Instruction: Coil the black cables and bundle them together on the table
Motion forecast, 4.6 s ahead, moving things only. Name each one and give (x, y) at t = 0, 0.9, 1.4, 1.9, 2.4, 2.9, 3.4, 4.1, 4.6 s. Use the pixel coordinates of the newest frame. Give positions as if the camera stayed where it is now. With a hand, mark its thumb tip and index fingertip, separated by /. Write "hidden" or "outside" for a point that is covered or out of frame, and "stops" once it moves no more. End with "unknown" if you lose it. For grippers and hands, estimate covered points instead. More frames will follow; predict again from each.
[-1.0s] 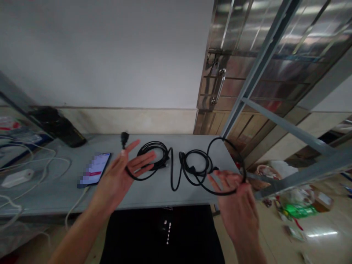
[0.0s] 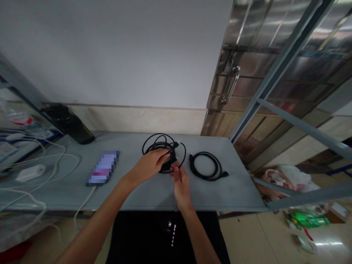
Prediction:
black cable: (164, 150) (167, 153) (166, 154) (160, 153) (157, 153) stops
black cable: (207, 166) (207, 166) (207, 166) (205, 164) (205, 170) (194, 190) (206, 181) (231, 198) (240, 208)
left hand: (168, 155)/(173, 152) (177, 169)/(181, 164) (168, 175)/(179, 167) (164, 170)/(168, 161) (161, 178)/(164, 166) (170, 198)/(168, 201) (137, 170)/(142, 171) (158, 183)/(162, 191) (182, 178)/(190, 180)
right hand: (176, 166)/(172, 163) (174, 171)/(173, 163) (172, 173)/(173, 162) (196, 176)/(200, 172) (206, 174)/(207, 177) (208, 189)/(197, 195) (278, 196)/(263, 196) outside/(339, 236) outside/(316, 235)

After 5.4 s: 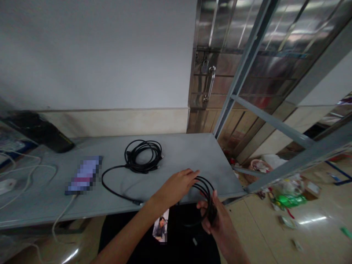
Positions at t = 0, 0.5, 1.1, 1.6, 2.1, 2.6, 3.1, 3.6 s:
black cable: (140, 157) (140, 157) (140, 158) (144, 153) (147, 153) (145, 152) hidden hidden
black cable: (199, 198) (194, 200) (209, 198) (211, 197) (220, 178) (144, 139) (140, 148) (142, 150)
left hand: (196, 181)/(201, 174) (186, 190)/(194, 178) (129, 194)/(131, 197) (140, 155)/(141, 156) (142, 160)/(142, 150) (134, 157)/(135, 149) (125, 155)/(128, 154) (132, 154)/(130, 150)
right hand: (213, 193)/(199, 196) (197, 195)/(193, 204) (221, 191)/(221, 209) (223, 191)/(224, 209) (244, 175)/(236, 202) (128, 153)/(139, 150) (129, 175)/(137, 163) (137, 171)/(139, 166)

